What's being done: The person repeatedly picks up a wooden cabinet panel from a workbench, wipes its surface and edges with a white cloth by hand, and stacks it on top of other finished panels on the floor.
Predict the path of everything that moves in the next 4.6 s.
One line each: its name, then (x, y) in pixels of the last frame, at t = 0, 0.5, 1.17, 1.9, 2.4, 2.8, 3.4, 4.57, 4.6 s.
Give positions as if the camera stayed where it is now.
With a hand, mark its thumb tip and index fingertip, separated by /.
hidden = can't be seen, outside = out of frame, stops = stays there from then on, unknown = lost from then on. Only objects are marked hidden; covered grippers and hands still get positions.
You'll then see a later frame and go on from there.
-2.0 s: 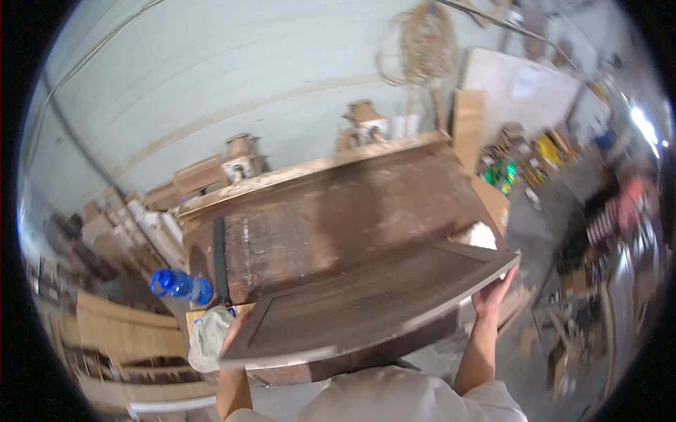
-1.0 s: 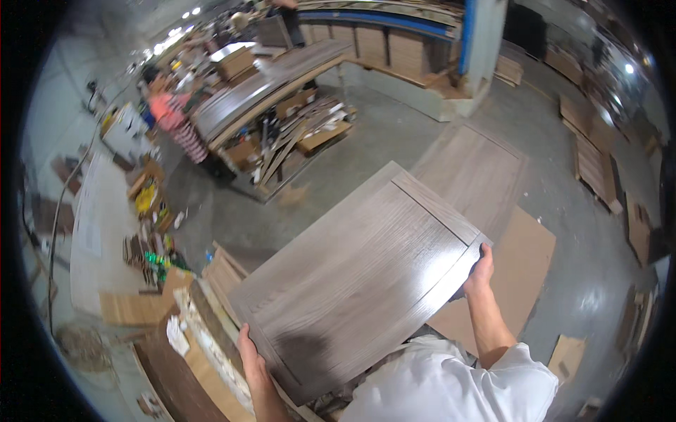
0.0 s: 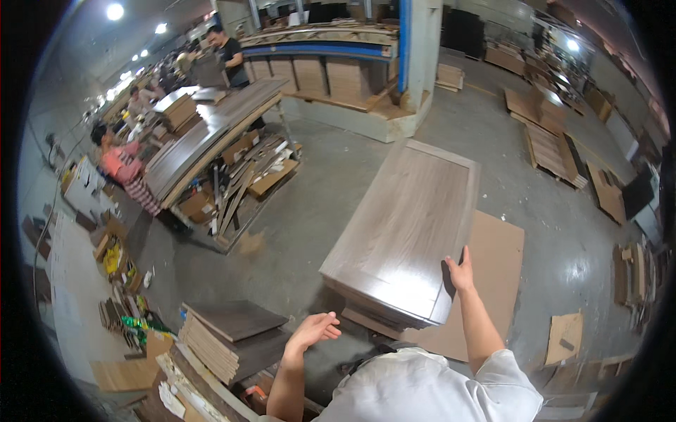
grey-brown wooden cabinet panel: (238, 318) (238, 318) (230, 312) (247, 285) (153, 270) (149, 377) outside outside outside
left hand: (332, 311)/(337, 323) (251, 387)/(251, 386) (228, 421)/outside (220, 416)/outside (212, 409)/(208, 416) unknown
right hand: (449, 258)/(465, 246) (426, 247)/(439, 228) (229, 325)/(231, 313) (233, 276)/(233, 271) (185, 288)/(179, 272) (155, 325)/(150, 296) outside outside outside

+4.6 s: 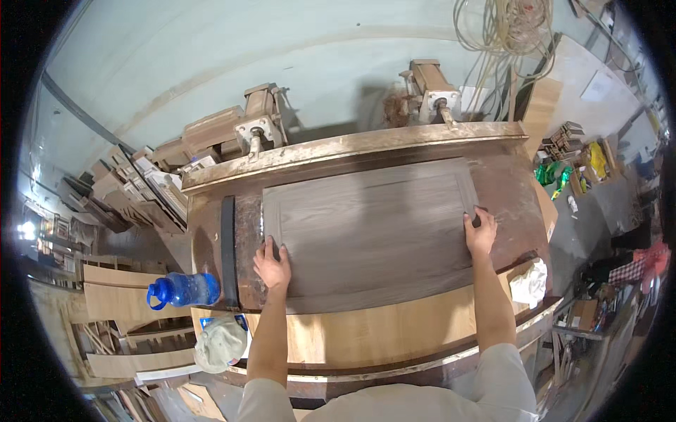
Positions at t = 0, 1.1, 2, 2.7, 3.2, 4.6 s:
grey-brown wooden cabinet panel: (372, 235) (370, 232) (368, 232) (395, 358) outside outside
left hand: (283, 249)/(269, 237) (276, 251)/(262, 240) (258, 243)/(244, 243) (266, 316)/(275, 315) (362, 352)/(374, 350) outside
right hand: (463, 217)/(474, 206) (461, 216)/(471, 207) (469, 210)/(487, 198) (525, 372)/(513, 349) outside outside

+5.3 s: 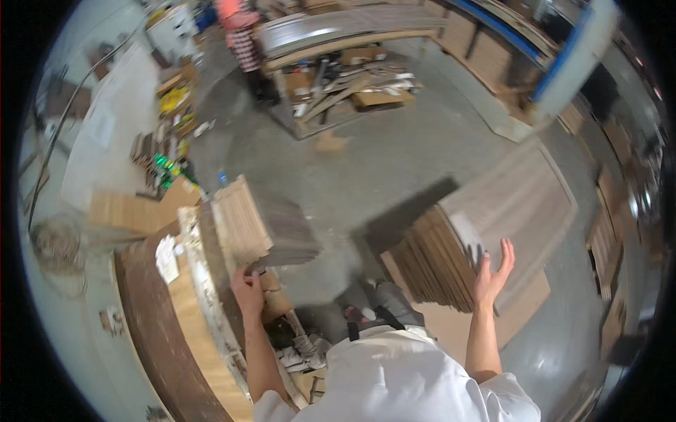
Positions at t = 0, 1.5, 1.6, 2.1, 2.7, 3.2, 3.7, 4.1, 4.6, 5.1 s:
grey-brown wooden cabinet panel: (281, 222) (293, 199) (281, 189) (155, 198) (183, 372) (178, 376) stops
left hand: (257, 274)/(247, 266) (221, 301)/(201, 307) (219, 302)/(202, 305) (188, 322)/(193, 311) outside outside outside outside stops
right hand: (490, 255)/(507, 240) (309, 183)/(308, 179) (306, 178)/(305, 171) (290, 201)/(291, 150) (178, 278)/(171, 265) (157, 310)/(152, 306) (167, 311)/(157, 304) (158, 314)/(151, 306) stops

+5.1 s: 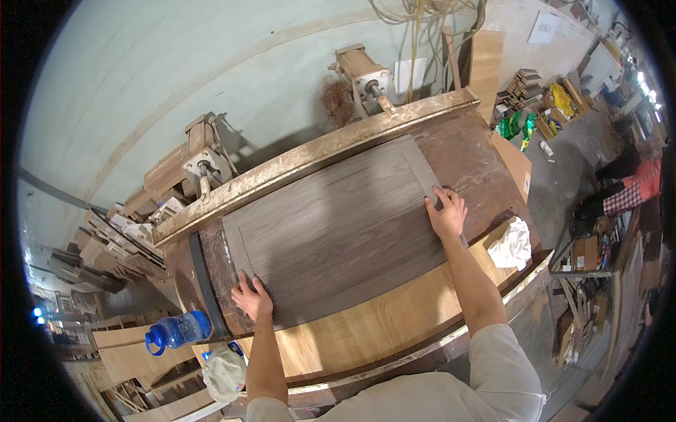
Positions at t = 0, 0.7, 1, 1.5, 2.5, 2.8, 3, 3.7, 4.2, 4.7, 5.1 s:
grey-brown wooden cabinet panel: (336, 232) (335, 235) (332, 233) (371, 317) outside outside outside outside stops
left hand: (256, 279)/(240, 272) (258, 272)/(241, 265) (228, 263)/(226, 262) (241, 330)/(254, 333) (471, 359)/(469, 352) (507, 404)/(503, 395) outside/(503, 417) outside (463, 370)/(463, 367) (454, 306)/(455, 288) (451, 315)/(451, 297)
right hand: (430, 202)/(437, 189) (431, 196)/(446, 180) (435, 193)/(449, 179) (529, 264)/(512, 244) outside outside outside outside outside (507, 373)/(509, 368) (506, 309)/(504, 306)

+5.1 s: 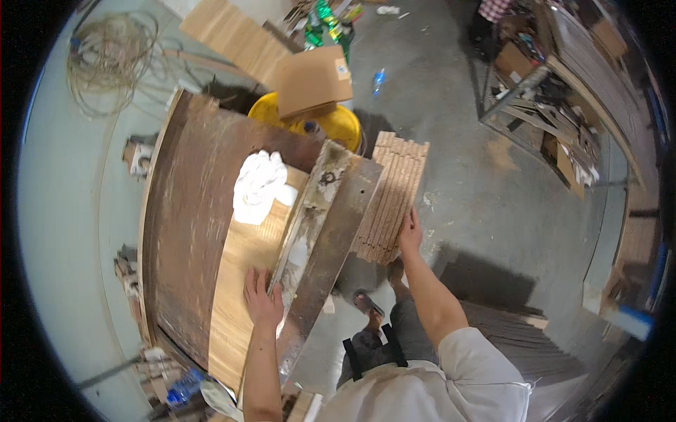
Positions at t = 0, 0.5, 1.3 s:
grey-brown wooden cabinet panel: (416, 198) (461, 219) (501, 259)
left hand: (277, 284)/(263, 269) (286, 277)/(271, 263) (214, 339)/(223, 301)
right hand: (407, 215)/(410, 209) (466, 224)/(466, 230) outside/(570, 398)

